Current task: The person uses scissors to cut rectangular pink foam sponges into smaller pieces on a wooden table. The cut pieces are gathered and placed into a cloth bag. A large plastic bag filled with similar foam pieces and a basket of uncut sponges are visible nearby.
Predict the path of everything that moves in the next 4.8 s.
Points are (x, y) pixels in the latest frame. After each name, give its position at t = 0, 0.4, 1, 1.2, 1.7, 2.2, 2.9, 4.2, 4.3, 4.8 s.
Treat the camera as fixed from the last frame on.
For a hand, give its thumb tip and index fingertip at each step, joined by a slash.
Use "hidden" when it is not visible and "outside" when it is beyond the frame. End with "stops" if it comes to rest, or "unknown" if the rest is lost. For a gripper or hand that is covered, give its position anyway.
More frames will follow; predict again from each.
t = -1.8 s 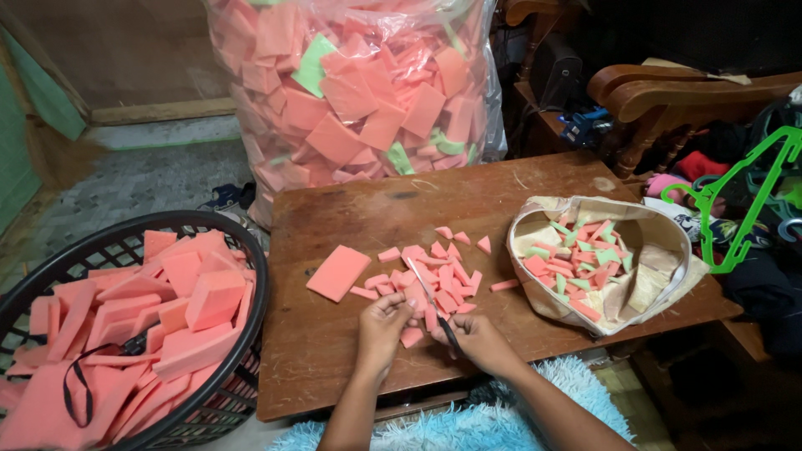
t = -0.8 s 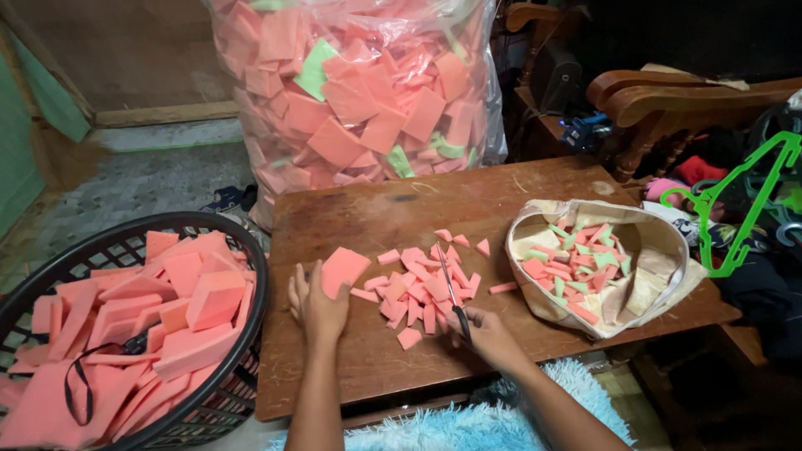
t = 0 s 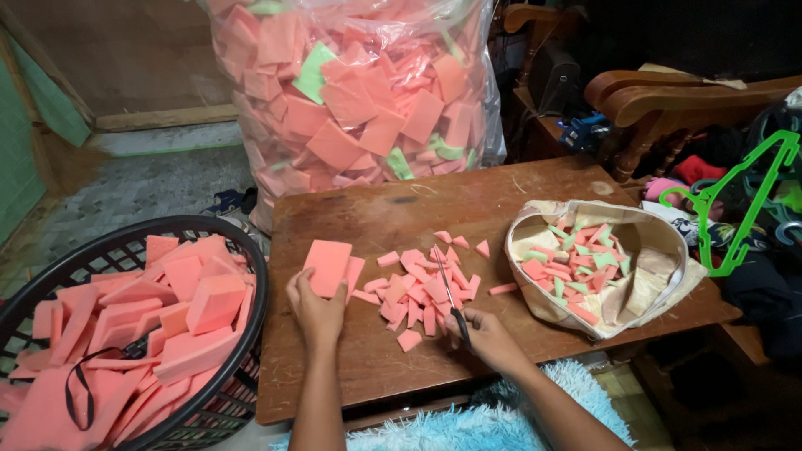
black-handled scissors: (454, 304) (450, 306) (448, 313) (442, 313) (445, 309) (445, 308) (447, 302) (438, 285) (439, 284) (437, 302)
rectangular pink foam sponge: (326, 268) (334, 271) (386, 271) (386, 274) (409, 283) (408, 286) (413, 291) (398, 277) (390, 272) (392, 275)
left hand: (344, 284)/(312, 268) (354, 286)/(329, 276) (372, 290)/(341, 266) (383, 294)/(358, 270) (405, 303)/(387, 272) (408, 306)/(386, 282) (416, 313)/(395, 286) (396, 298)/(381, 269) (389, 292)/(365, 267) (383, 289)/(361, 267)
right hand: (447, 318)/(446, 332) (445, 322)/(447, 335) (442, 327)/(447, 339) (440, 333)/(440, 342) (442, 330)/(444, 335) (441, 328)/(446, 336) (443, 315)/(444, 334) (432, 296)/(440, 314) (433, 297)/(440, 314) (433, 314)/(438, 323)

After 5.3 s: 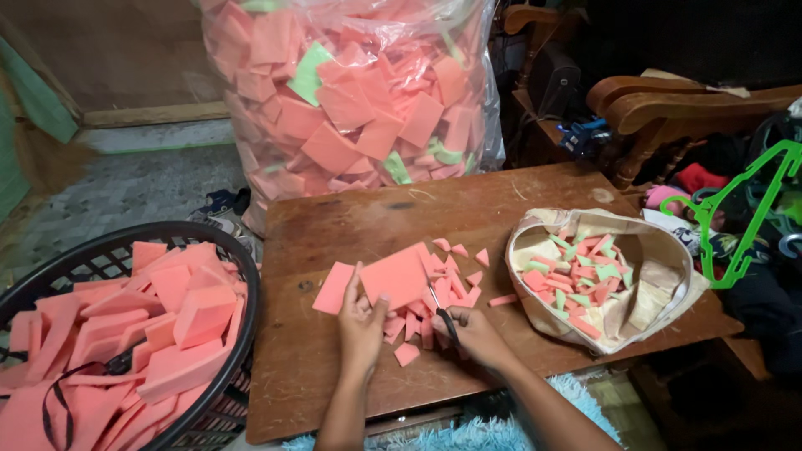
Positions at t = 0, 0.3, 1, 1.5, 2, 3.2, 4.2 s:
rectangular pink foam sponge: (395, 278) (402, 284) (407, 289) (403, 293) (404, 297) (392, 287) (396, 286)
left hand: (387, 296)/(359, 266) (393, 301)/(365, 269) (398, 305)/(379, 272) (392, 308)/(377, 273) (394, 312)/(379, 276) (375, 295)/(364, 277) (391, 300)/(372, 269)

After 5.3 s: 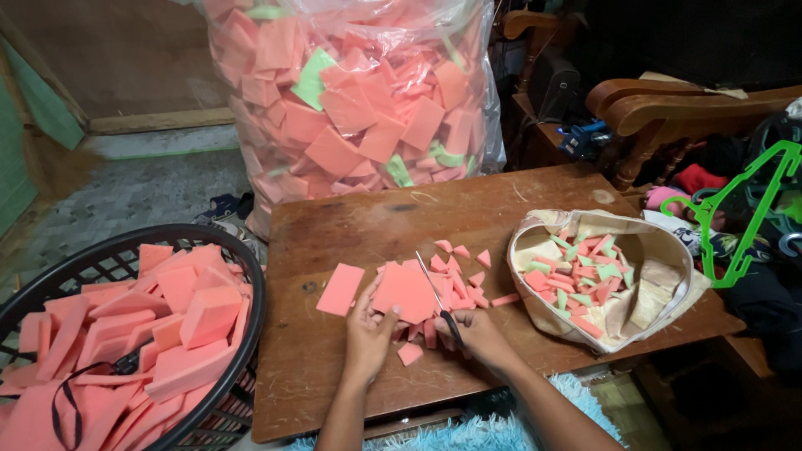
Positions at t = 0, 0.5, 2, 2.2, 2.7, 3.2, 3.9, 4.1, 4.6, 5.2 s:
rectangular pink foam sponge: (405, 292) (384, 280) (389, 284) (400, 288) (396, 286) (411, 292) (415, 294) (412, 292) (379, 284) (388, 284)
left hand: (398, 306)/(385, 274) (382, 297)/(351, 272) (395, 301)/(360, 274) (404, 305)/(372, 272) (401, 305)/(366, 272) (415, 309)/(388, 271) (417, 313)/(396, 274) (416, 312)/(396, 275) (378, 302)/(365, 285) (399, 301)/(391, 287)
right hand: (439, 321)/(443, 337) (446, 309)/(448, 333) (429, 338)/(431, 340) (433, 334)/(429, 334) (432, 333)/(443, 344) (437, 326)/(438, 339) (438, 318)/(442, 332) (437, 317)/(446, 335) (437, 317)/(436, 335) (433, 335)/(426, 337)

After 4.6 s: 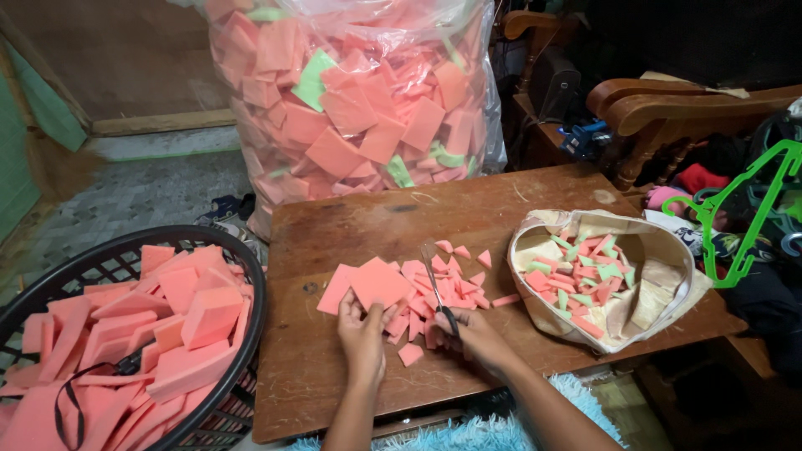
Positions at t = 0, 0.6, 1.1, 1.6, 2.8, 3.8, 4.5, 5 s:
black-handled scissors: (440, 303) (432, 316) (430, 317) (435, 315) (443, 300) (430, 322) stops
rectangular pink foam sponge: (378, 284) (388, 284) (386, 287) (403, 290) (412, 294) (389, 285) (401, 289) (398, 290)
left hand: (377, 302)/(364, 285) (398, 301)/(390, 288) (397, 305)/(358, 283) (411, 309)/(392, 280) (418, 311)/(399, 280) (395, 302)/(371, 275) (409, 307)/(387, 276) (405, 305)/(382, 275)
right hand: (437, 317)/(435, 334) (433, 335)/(425, 337) (428, 337)/(430, 342) (432, 331)/(434, 340) (439, 309)/(444, 330) (426, 342)/(433, 348) (428, 335)/(429, 343) (427, 334)/(435, 343)

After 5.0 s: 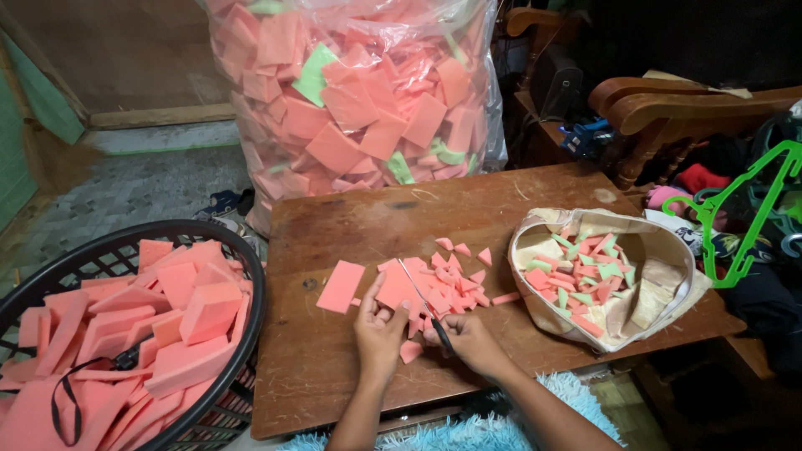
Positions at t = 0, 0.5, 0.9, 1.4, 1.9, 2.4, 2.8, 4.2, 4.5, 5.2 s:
black-handled scissors: (432, 316) (436, 313) (434, 309) (433, 305) (462, 279) (469, 285) (466, 291) (441, 306) (439, 305) (434, 316)
rectangular pink foam sponge: (400, 288) (413, 293) (409, 289) (408, 292) (383, 283) (389, 274) (378, 269) (417, 289) (413, 287) (387, 275)
left hand: (407, 303)/(384, 273) (419, 310)/(400, 276) (416, 308)/(399, 273) (413, 310)/(397, 278) (392, 295)/(390, 286) (397, 286)/(394, 274) (382, 283)/(381, 275) (415, 305)/(403, 274) (412, 301)/(399, 272) (376, 287)/(372, 270)
right hand: (429, 333)/(436, 342) (432, 328)/(433, 338) (432, 325)/(433, 336) (429, 316)/(435, 333) (469, 284)/(457, 309) (467, 291)/(464, 316) (460, 301)/(463, 323) (439, 318)/(440, 332) (435, 315)/(444, 334) (431, 333)/(434, 338)

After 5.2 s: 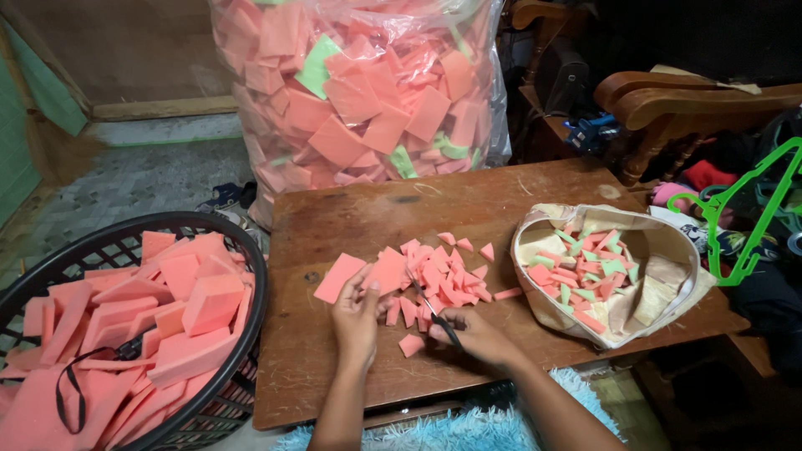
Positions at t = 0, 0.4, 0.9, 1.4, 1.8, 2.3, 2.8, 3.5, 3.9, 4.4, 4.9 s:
black-handled scissors: (434, 314) (433, 316) (432, 316) (434, 312) (436, 313) (429, 317) (428, 317) (431, 313) (442, 300) (429, 318) (428, 319)
rectangular pink foam sponge: (386, 273) (396, 283) (398, 287) (405, 293) (381, 272) (396, 282) (393, 285) (402, 290) (390, 281) (397, 286) (397, 285)
left hand: (375, 285)/(371, 268) (389, 291)/(385, 272) (391, 294)/(389, 277) (399, 298)/(397, 279) (369, 284)/(361, 271) (392, 290)/(385, 274) (387, 292)/(383, 276) (398, 297)/(394, 279) (382, 288)/(379, 279) (394, 291)/(391, 284) (390, 291)/(389, 281)
right hand: (430, 331)/(433, 337) (429, 334)/(439, 342) (428, 335)/(439, 343) (429, 327)/(437, 339) (429, 326)/(428, 330) (424, 336)/(437, 343) (425, 338)/(444, 345) (425, 331)/(443, 341) (440, 311)/(436, 329) (426, 335)/(433, 344) (424, 337)/(435, 346)

